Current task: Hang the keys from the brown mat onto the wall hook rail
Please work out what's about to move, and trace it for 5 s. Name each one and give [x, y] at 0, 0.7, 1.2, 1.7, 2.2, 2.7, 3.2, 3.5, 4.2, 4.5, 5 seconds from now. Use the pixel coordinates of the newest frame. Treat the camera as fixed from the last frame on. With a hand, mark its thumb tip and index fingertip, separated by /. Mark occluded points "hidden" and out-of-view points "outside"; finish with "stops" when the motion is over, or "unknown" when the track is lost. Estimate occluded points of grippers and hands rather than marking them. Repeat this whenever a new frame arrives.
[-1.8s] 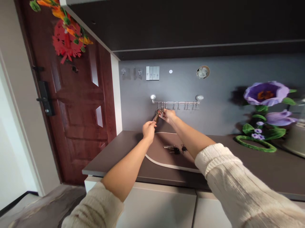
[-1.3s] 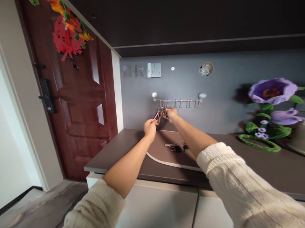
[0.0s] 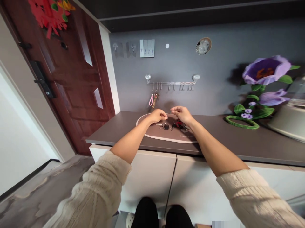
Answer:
silver key bunch: [161, 125] [161, 126] [162, 120] [162, 116] [162, 114] [165, 112] [166, 109] [163, 100] [159, 94] stops
left hand: [167, 119]/[167, 119] [167, 124]/[167, 124] [166, 117]/[165, 118] [164, 110]/[163, 111] [164, 107]/[162, 109] [167, 109]/[165, 110] [164, 107]/[164, 107] [160, 105]/[159, 106] [156, 104]/[155, 105] stops
right hand: [172, 111]/[171, 110] [172, 116]/[169, 114] [171, 116]/[168, 115] [168, 114]/[167, 113] [165, 112]/[165, 111] [167, 109]/[168, 110] [168, 106]/[168, 107] [165, 96]/[166, 97] [161, 90]/[160, 90] [161, 90]/[161, 90] [161, 93]/[161, 93]

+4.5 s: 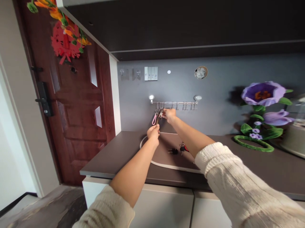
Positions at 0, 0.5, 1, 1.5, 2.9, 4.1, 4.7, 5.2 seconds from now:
black-headed key: [174, 151] [174, 151] [174, 151] [174, 151] [171, 140] [175, 139] [172, 120] [166, 112]
left hand: [160, 124]/[159, 125] [160, 124]/[159, 126] [166, 127]/[164, 127] [172, 142]/[174, 140] [169, 135]/[170, 133] [175, 134]/[173, 132] [165, 128]/[166, 131] [164, 127]/[165, 130]
right hand: [164, 110]/[163, 109] [164, 112]/[164, 112] [169, 116]/[168, 116] [178, 134]/[177, 134] [174, 137]/[173, 136] [175, 133]/[175, 135] [173, 118]/[173, 119] [167, 108]/[165, 111]

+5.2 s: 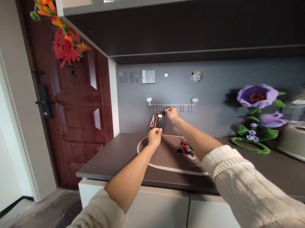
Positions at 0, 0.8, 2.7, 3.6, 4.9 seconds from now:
small key on metal ring: hidden hidden hidden [179, 138] [174, 131]
left hand: [161, 129]/[162, 132] [160, 129]/[161, 132] [179, 138]/[183, 136] [177, 136]/[180, 136] [173, 129]/[173, 128]
right hand: [164, 110]/[163, 113] [165, 114]/[163, 114] [191, 131]/[189, 131] [185, 131]/[183, 132] [176, 129]/[176, 131]

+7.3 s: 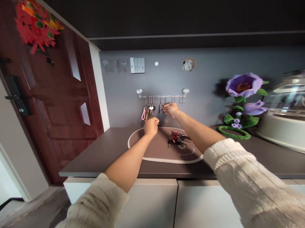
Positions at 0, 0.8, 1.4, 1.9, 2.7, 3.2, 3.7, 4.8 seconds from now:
keys with red loop: [174, 137] [174, 137] [174, 138] [175, 137] [174, 134] [173, 131] [172, 127] [166, 119]
left hand: [157, 121]/[160, 123] [164, 125]/[166, 126] [165, 127]/[166, 129] [164, 127]/[166, 128] [168, 127]/[169, 126] [170, 127]/[171, 126] [172, 127]/[171, 124] [163, 117]/[162, 116]
right hand: [164, 106]/[164, 107] [176, 126]/[177, 125] [178, 133]/[175, 132] [177, 129]/[176, 130] [175, 124]/[175, 124] [174, 120]/[175, 121] [174, 117]/[174, 118] [173, 117]/[174, 118]

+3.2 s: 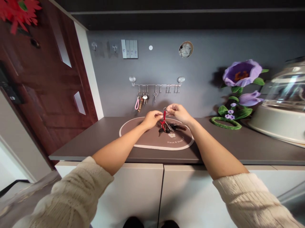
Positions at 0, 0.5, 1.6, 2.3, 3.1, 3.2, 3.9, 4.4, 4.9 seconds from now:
keys with red loop: [164, 120] [163, 116] [158, 108] [157, 113] [160, 106] [160, 104] [160, 96] stops
left hand: [163, 117]/[164, 115] [164, 116]/[164, 113] [155, 106]/[155, 105] [158, 103]/[157, 104] [160, 106]/[159, 104] [159, 105]/[158, 103] [152, 104]/[154, 104] stops
right hand: [166, 109]/[168, 110] [166, 106]/[167, 107] [166, 106]/[166, 107] [159, 109]/[158, 111] [159, 98]/[160, 100] [160, 96]/[161, 98] [159, 90]/[161, 92] [161, 88]/[161, 89] [164, 90]/[162, 91]

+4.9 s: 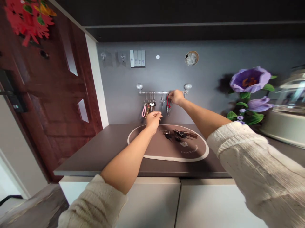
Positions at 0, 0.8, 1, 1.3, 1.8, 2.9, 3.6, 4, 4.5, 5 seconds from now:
left hand: [161, 113]/[162, 113] [160, 114]/[162, 114] [161, 114]/[162, 115] [162, 116]/[163, 117] [162, 118]/[163, 118] [165, 120]/[164, 119] [166, 122]/[166, 120] stops
right hand: [170, 97]/[168, 98] [168, 101]/[167, 104] [169, 103]/[167, 104] [169, 105]/[166, 103] [168, 107]/[167, 104] [169, 110]/[170, 108] [172, 118]/[172, 120] [176, 125]/[173, 125] [175, 131]/[172, 131] [177, 129]/[174, 129]

